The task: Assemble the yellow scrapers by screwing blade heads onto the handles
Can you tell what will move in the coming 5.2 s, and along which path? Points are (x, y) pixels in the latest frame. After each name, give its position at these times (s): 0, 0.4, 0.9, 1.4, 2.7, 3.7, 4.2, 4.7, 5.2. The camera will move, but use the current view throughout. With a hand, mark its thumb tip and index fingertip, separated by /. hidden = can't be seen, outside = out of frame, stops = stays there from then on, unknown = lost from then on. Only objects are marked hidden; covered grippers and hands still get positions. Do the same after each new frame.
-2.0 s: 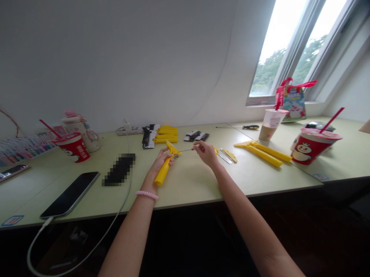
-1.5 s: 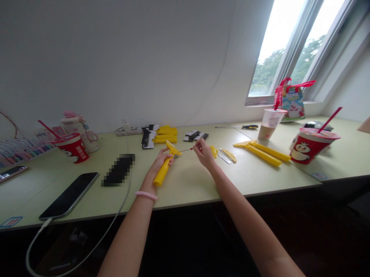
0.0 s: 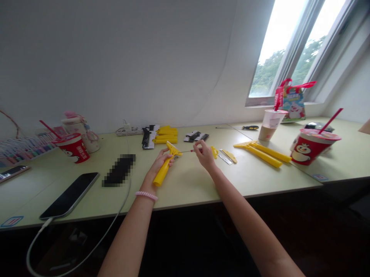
small screwdriver: (192, 151) (192, 150) (192, 150) (192, 151) (200, 154) (200, 154) (200, 154) (200, 154) (196, 152)
left hand: (173, 156)/(170, 148) (173, 156)/(170, 148) (173, 156)/(170, 148) (173, 156)/(170, 147) (167, 153)/(162, 145) (175, 156)/(174, 146) (176, 158)/(178, 148) (177, 159)/(178, 148) (173, 156)/(173, 146)
right hand: (195, 146)/(196, 148) (195, 146)/(196, 147) (195, 146)/(196, 147) (193, 148)/(194, 149) (182, 152)/(181, 152) (179, 146)/(178, 146) (179, 148)/(178, 147) (179, 148)/(180, 148) (198, 150)/(198, 148)

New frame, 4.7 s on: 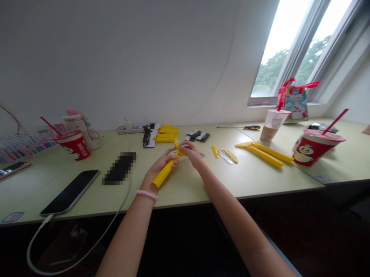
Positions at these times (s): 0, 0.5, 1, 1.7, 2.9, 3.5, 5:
small screwdriver: (201, 154) (197, 152) (204, 139) (192, 143) (192, 146) stops
right hand: (180, 147)/(181, 146) (199, 149)/(199, 148) (205, 140)/(204, 140) (195, 143)/(193, 142) (195, 145)/(195, 146) (197, 143)/(199, 145) (198, 143)/(198, 146)

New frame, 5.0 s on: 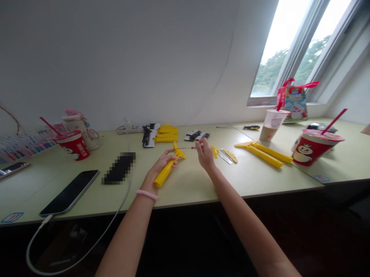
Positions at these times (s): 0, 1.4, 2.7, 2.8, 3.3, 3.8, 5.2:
left hand: (177, 158)/(176, 149) (177, 158)/(175, 150) (178, 156)/(177, 148) (178, 156)/(177, 148) (178, 156)/(176, 148) (169, 151)/(169, 145) (167, 148)/(166, 141)
right hand: (198, 144)/(198, 146) (196, 145)/(195, 146) (195, 145)/(197, 148) (195, 145)/(197, 147) (192, 147)/(196, 149) (197, 152)/(194, 152) (218, 126)/(214, 128)

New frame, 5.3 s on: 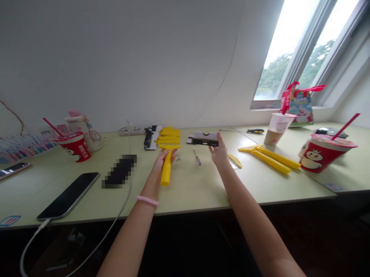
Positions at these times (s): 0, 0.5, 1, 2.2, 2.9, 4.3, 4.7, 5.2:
yellow scraper: (168, 164) (166, 163) hidden (171, 153) (175, 156) (179, 148) (165, 146) (170, 143)
black and white cardboard sleeve: (205, 139) (200, 135) (176, 162) (188, 157) (183, 157) (160, 148) (150, 145) (155, 143)
right hand: (219, 132)/(216, 135) (212, 138)/(207, 139) (188, 153)/(186, 157) (195, 146)/(194, 149) (192, 149)/(193, 152) (200, 152)/(198, 146) (203, 152)/(198, 152) (230, 158)/(225, 158)

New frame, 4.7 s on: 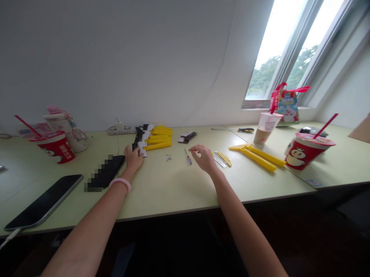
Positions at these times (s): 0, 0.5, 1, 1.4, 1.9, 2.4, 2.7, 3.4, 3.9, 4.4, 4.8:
yellow scraper: (254, 157) (254, 157) (250, 154) (239, 149) (185, 154) (170, 160) (166, 171) (168, 175) (167, 175) (168, 177) (169, 180)
metal scraper blade: (220, 162) (220, 162) (220, 162) (220, 162) (220, 162) (220, 162) (218, 160) (215, 156) (216, 156) (205, 149) (185, 145)
left hand: (142, 153)/(140, 149) (151, 157)/(151, 156) (155, 152)/(153, 147) (153, 152)/(152, 148) (167, 145)/(166, 138) (157, 145)/(165, 141) (162, 149)/(165, 146) (166, 152)/(167, 153) (166, 152)/(166, 153) (169, 152)/(169, 154) (174, 155)/(174, 157)
right hand: (193, 152)/(188, 152) (220, 157)/(215, 158) (251, 159)/(249, 153) (241, 153)/(239, 148) (191, 163)/(186, 152) (176, 171)/(170, 156) (210, 156)/(211, 155) (219, 160)/(220, 160) (223, 159)/(219, 159) (209, 150)/(209, 153) (191, 153)/(189, 148)

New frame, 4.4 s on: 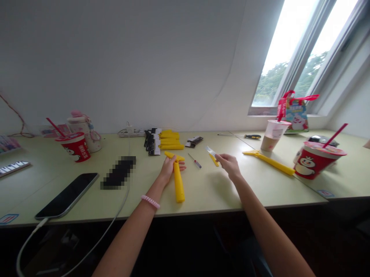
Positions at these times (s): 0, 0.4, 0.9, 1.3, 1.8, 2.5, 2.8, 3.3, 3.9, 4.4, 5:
yellow scraper: (178, 178) (179, 182) (178, 184) (176, 182) (176, 184) (177, 187) (178, 188) (180, 187) (182, 186) (179, 186) (179, 187)
metal scraper blade: (212, 153) (194, 149) (194, 148) (192, 149) (180, 156) (181, 156) (181, 156) (182, 158) stops
yellow plastic clamp plate: (214, 161) (214, 161) (214, 161) (214, 161) (214, 161) (214, 161) (214, 161) (214, 161) (214, 161) (211, 155) (205, 155)
left hand: (177, 155)/(177, 157) (182, 158)/(182, 160) (185, 161)/(184, 162) (186, 161)/(185, 162) (185, 157)/(185, 160) (183, 157)/(183, 161) (183, 156)/(183, 161) (177, 156)/(177, 158) stops
right hand: (216, 154)/(216, 158) (198, 157)/(197, 152) (193, 156)/(194, 158) (194, 157)/(196, 159) (188, 160)/(183, 153) (186, 160)/(182, 157) (188, 160)/(187, 163) (188, 159)/(189, 163) (191, 161)/(192, 164) (210, 156)/(212, 155) (201, 154)/(203, 154)

